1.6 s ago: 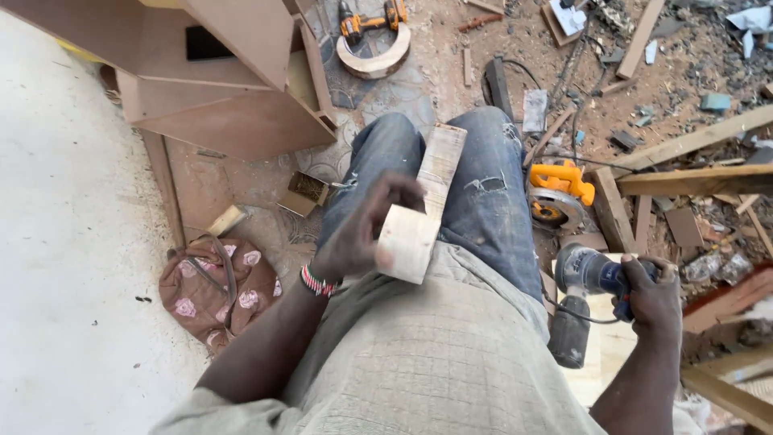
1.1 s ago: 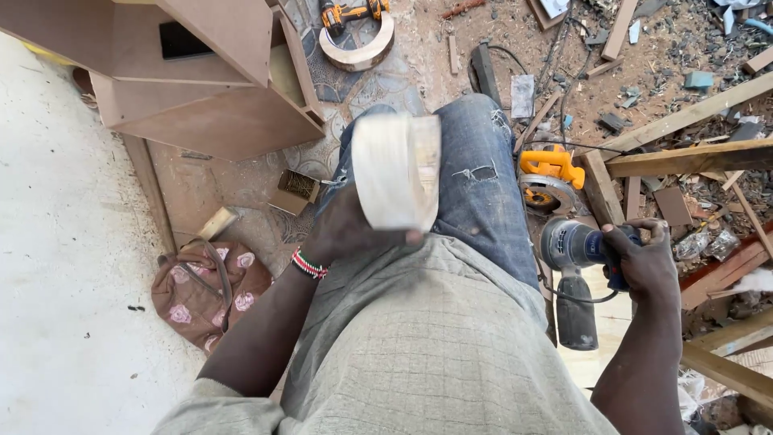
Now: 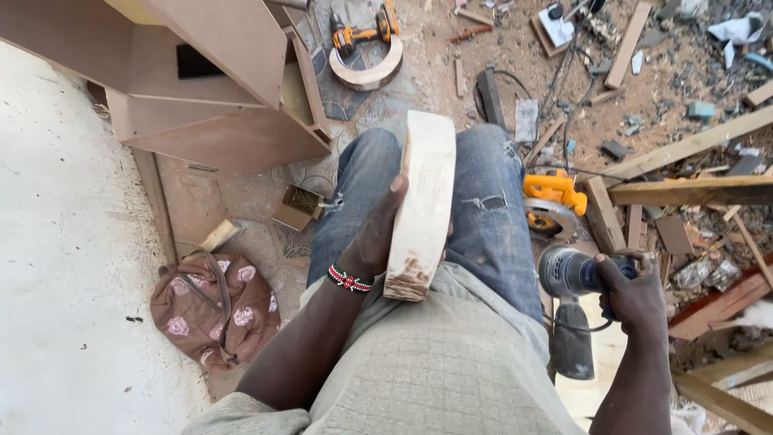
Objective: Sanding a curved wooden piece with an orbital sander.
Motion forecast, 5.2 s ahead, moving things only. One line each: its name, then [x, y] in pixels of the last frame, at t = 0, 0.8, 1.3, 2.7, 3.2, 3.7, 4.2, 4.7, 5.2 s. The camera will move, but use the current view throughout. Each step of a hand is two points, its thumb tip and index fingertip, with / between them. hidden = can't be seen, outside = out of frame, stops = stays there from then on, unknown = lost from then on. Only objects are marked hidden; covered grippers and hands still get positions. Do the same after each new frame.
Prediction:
curved pale wooden piece: [424, 199] [438, 191] [438, 165] [431, 169] [420, 163] [414, 169] [398, 186] [394, 196] [392, 206]
blue orbital sander: [580, 278] [587, 256] [661, 167] [468, 93] [463, 99] [446, 102] [398, 131] [386, 148] [375, 157]
left hand: [395, 182]/[443, 191] [415, 152]/[461, 203] [439, 120]/[443, 177] [384, 166]/[390, 163] [380, 182]/[377, 161] [380, 183]/[372, 162] [379, 183]/[375, 165] stops
right hand: [601, 260]/[617, 259] [613, 242]/[645, 244] [703, 150]/[738, 133] [467, 45]/[481, 17] [457, 53]/[452, 26] [401, 57]/[443, 12] [370, 72]/[394, 47] [359, 87]/[379, 62] [343, 106]/[361, 76]

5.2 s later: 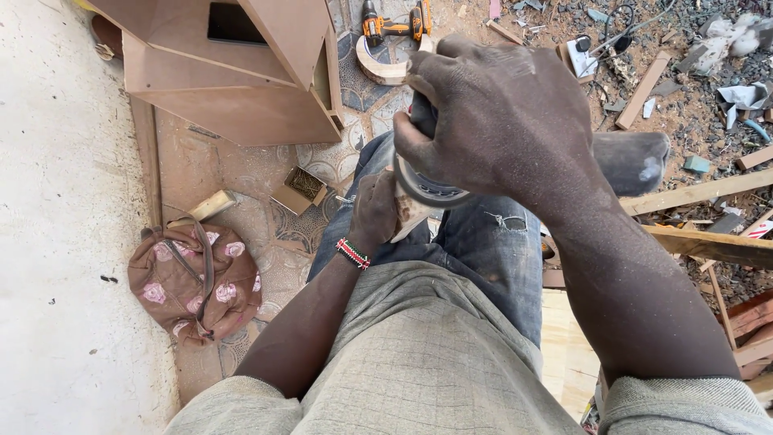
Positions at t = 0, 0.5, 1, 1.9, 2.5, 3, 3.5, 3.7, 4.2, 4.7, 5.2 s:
curved pale wooden piece: [412, 215] [416, 200] [442, 175] [449, 169] [411, 210] [423, 198] [446, 173] [450, 171] [453, 173] [450, 169] [429, 147]
blue orbital sander: [429, 169] [457, 157] [518, 116] [551, 104] [445, 169] [458, 151] [533, 102] [553, 104] [575, 125] [567, 122] [546, 121]
left hand: [401, 184]/[400, 173] [396, 183]/[397, 171] [392, 186]/[396, 168] [390, 187]/[391, 166] [398, 183]/[400, 169] [403, 178]/[408, 172] [389, 181]/[395, 170] [390, 182]/[399, 182] [389, 190]/[389, 177] [382, 191]/[383, 172] [378, 175]/[378, 155]
right hand: [410, 110]/[434, 83] [443, 87]/[478, 90] [518, 45]/[541, 45] [568, 34]/[591, 29] [427, 98]/[454, 103] [447, 83]/[461, 70] [545, 30]/[566, 26] [573, 49]/[565, 41] [605, 66]/[588, 79] [597, 72]/[587, 68] [593, 75]/[605, 77]

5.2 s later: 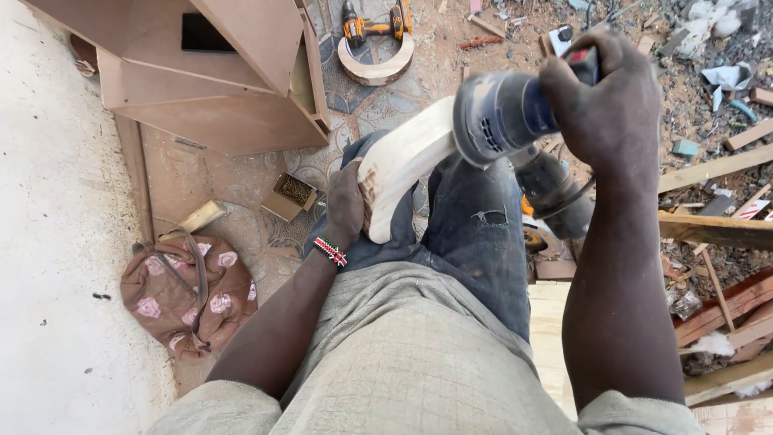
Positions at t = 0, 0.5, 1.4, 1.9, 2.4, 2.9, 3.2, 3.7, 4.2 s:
curved pale wooden piece: [411, 147] [383, 194] [384, 185] [406, 168] [431, 264] [467, 238] [486, 241] [475, 234] [471, 235]
blue orbital sander: [513, 115] [404, 153] [411, 148] [590, 128] [657, 188] [673, 215] [670, 227] [575, 239] [560, 232]
left hand: [361, 178]/[360, 159] [362, 171]/[365, 155] [367, 171]/[366, 154] [370, 163]/[384, 131] [495, 235]/[492, 238] [479, 275]/[451, 223] [492, 213]/[444, 240] [478, 195]/[469, 207] [470, 195]/[452, 217]
right hand: [554, 67]/[567, 68] [412, 145]/[440, 118] [423, 137]/[450, 118] [637, 91]/[654, 93] [729, 166]/[752, 172] [738, 199]/[759, 208] [735, 214]/[751, 217] [608, 212]/[620, 206] [589, 204]/[598, 198]

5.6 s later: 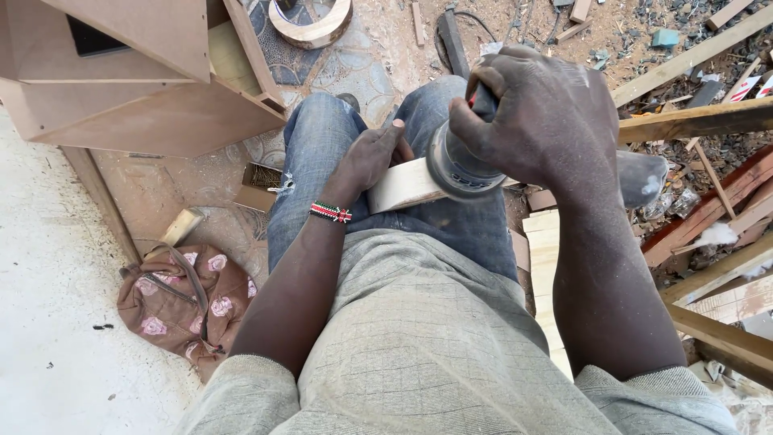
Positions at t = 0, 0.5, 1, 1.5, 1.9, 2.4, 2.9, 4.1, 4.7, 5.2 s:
curved pale wooden piece: [411, 185] [411, 184] [426, 175] [435, 173] [437, 173] [437, 173] [438, 174] [435, 173] [458, 188] [458, 188]
blue orbital sander: [469, 155] [466, 152] [525, 139] [548, 146] [550, 146] [539, 132] [534, 127] [507, 120] [507, 135] [539, 144]
left hand: [397, 123]/[408, 163] [389, 113]/[410, 162] [413, 123]/[406, 162] [419, 127]/[406, 165] [423, 134]/[406, 168] [421, 137]/[410, 166] [414, 137]/[402, 167] [405, 129]/[403, 160] [499, 143]/[488, 75] [553, 188]/[549, 116]
right hand: [461, 106]/[485, 88] [463, 102]/[483, 87] [554, 86]/[557, 88] [587, 95]/[578, 105] [589, 92]/[578, 101] [578, 73]/[577, 80] [569, 71]/[574, 73] [534, 58]/[555, 50] [528, 78]/[547, 78] [544, 81]/[565, 88]

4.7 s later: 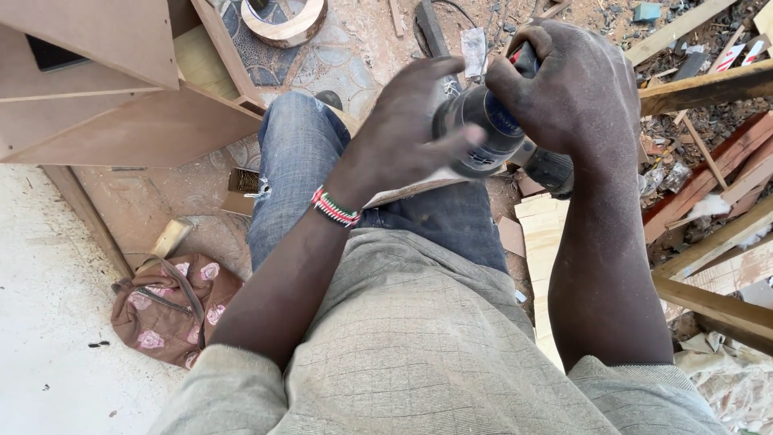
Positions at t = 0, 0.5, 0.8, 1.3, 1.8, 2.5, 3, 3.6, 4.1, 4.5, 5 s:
blue orbital sander: [486, 124] [518, 131] [520, 131] [537, 139] [553, 138] [566, 145] [558, 138] [530, 123] [477, 128] [455, 149] [518, 95]
left hand: [476, 134]/[461, 64] [536, 175]/[527, 102] [533, 165]/[528, 106] [556, 160]/[546, 80] [571, 154]/[561, 84] [583, 161]/[570, 99] [577, 157]/[565, 89] [556, 137]/[543, 56] [505, 134]/[486, 75] [471, 143]/[439, 85] [425, 160]/[364, 111]
right hand: [502, 65]/[522, 63] [516, 66]/[540, 72] [519, 67]/[542, 80] [556, 69]/[562, 80] [579, 71]/[575, 82] [593, 77]/[587, 102] [582, 69]/[577, 80] [545, 44]/[551, 56] [464, 45]/[490, 57] [394, 79]/[428, 63] [331, 126]/[354, 100]

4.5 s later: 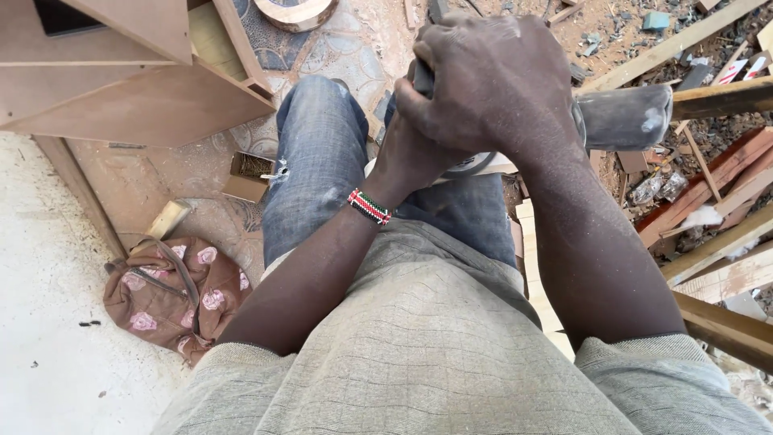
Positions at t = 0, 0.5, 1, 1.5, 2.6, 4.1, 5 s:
blue orbital sander: [465, 151] [531, 99] [521, 93] [456, 129] [551, 105] [562, 103] [571, 110]
left hand: [480, 146]/[451, 86] [432, 160]/[372, 108] [425, 160]/[364, 111] [493, 153]/[456, 92] [577, 120]/[563, 43] [578, 122]/[570, 47] [574, 134]/[568, 60]
right hand: [407, 78]/[443, 62] [340, 124]/[365, 98] [330, 120]/[359, 109] [412, 95]/[448, 94] [545, 41]/[569, 38] [558, 49]/[576, 39] [572, 56]/[579, 52]

